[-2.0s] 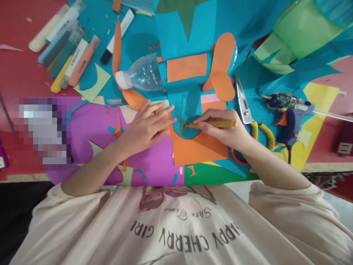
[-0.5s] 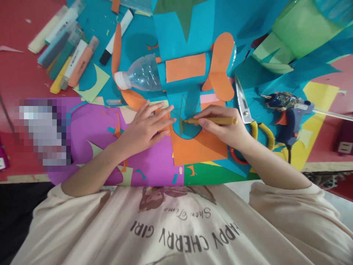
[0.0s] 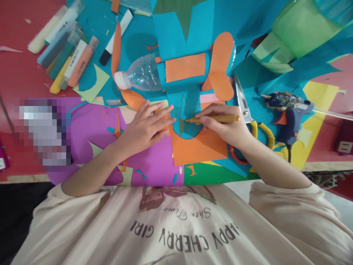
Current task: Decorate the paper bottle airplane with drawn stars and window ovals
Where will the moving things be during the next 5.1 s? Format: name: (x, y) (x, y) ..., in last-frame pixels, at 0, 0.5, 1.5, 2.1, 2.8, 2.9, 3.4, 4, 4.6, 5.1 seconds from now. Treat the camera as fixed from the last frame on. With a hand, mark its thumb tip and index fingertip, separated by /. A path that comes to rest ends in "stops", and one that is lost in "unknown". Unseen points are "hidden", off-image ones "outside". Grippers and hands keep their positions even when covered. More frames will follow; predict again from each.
yellow marker pen: (214, 119) (213, 123) (216, 119) (214, 122) (215, 122) (215, 120) (216, 119) (228, 108) (209, 113) (206, 117)
right hand: (196, 117)/(194, 121) (194, 122)/(195, 129) (197, 115)/(197, 121) (195, 121)/(195, 127) (198, 120)/(196, 126) (198, 118)/(197, 124) (199, 117)/(198, 124) (213, 102)/(206, 108) (197, 114)/(195, 111) (195, 117)/(191, 116)

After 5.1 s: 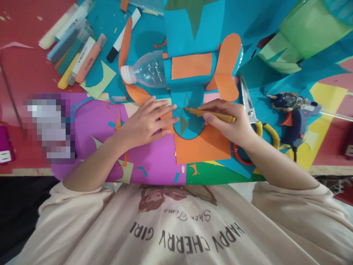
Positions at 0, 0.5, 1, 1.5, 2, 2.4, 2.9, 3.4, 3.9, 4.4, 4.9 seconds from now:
right hand: (199, 115)/(195, 114) (199, 119)/(194, 119) (202, 114)/(196, 113) (201, 120)/(194, 119) (202, 117)/(196, 116) (203, 113)/(197, 112) (202, 119)/(195, 118) (202, 120)/(196, 120) (204, 115)/(198, 114) (204, 113)/(199, 115) (202, 120)/(197, 122)

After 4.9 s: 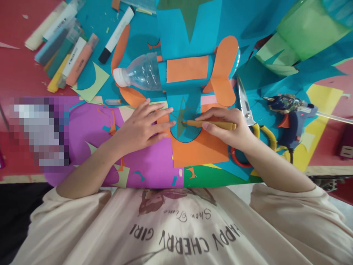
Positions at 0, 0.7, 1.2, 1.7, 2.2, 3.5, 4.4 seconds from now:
yellow marker pen: (210, 124) (212, 124) (213, 124) (213, 122) (213, 121) (215, 116) (214, 119)
right hand: (199, 124)/(194, 125) (200, 124)/(195, 126) (200, 123)/(197, 126) (201, 121)/(197, 123) (201, 120)/(197, 124) (204, 113)/(202, 121) (202, 117)/(198, 121)

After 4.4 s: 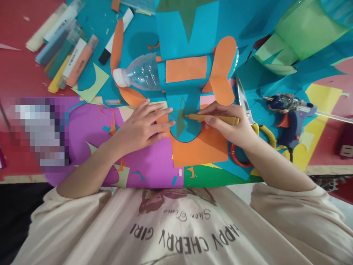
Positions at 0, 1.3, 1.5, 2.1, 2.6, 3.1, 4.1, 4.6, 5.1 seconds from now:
right hand: (201, 117)/(197, 121) (204, 119)/(201, 125) (203, 120)/(200, 126) (203, 111)/(202, 117) (204, 114)/(203, 123) (203, 117)/(202, 124) (204, 112)/(200, 115) (207, 112)/(203, 114) (207, 113)/(200, 117)

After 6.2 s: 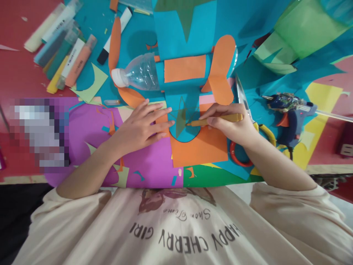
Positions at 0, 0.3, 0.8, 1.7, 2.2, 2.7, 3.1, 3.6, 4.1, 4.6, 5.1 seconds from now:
yellow marker pen: (215, 121) (214, 121) (218, 111) (216, 119) (215, 116) (218, 111) (217, 115) (218, 117) (216, 112) (217, 113) (218, 117)
right hand: (205, 119)/(201, 125) (204, 119)/(200, 125) (206, 107)/(203, 112) (207, 117)/(201, 122) (206, 113)/(202, 120) (206, 107)/(203, 112) (207, 113)/(204, 119) (207, 115)/(205, 122) (206, 109)/(202, 112) (207, 111)/(202, 114) (208, 115)/(205, 123)

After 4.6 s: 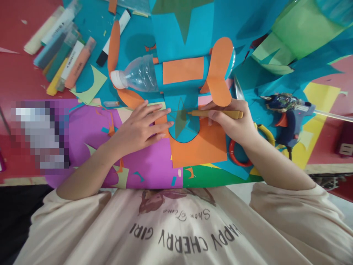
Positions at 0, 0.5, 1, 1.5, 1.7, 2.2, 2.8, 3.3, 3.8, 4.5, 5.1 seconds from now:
yellow marker pen: (216, 113) (217, 118) (216, 117) (213, 122) (213, 122) (218, 112) (217, 116) (217, 114) stops
right hand: (205, 111)/(201, 115) (207, 116)/(204, 123) (205, 115)/(201, 121) (203, 121)/(199, 127) (203, 121)/(199, 127) (207, 109)/(204, 112) (207, 114)/(205, 121) (206, 111)/(206, 117) (209, 112)/(205, 117) (210, 114)/(205, 118) (211, 112)/(207, 117)

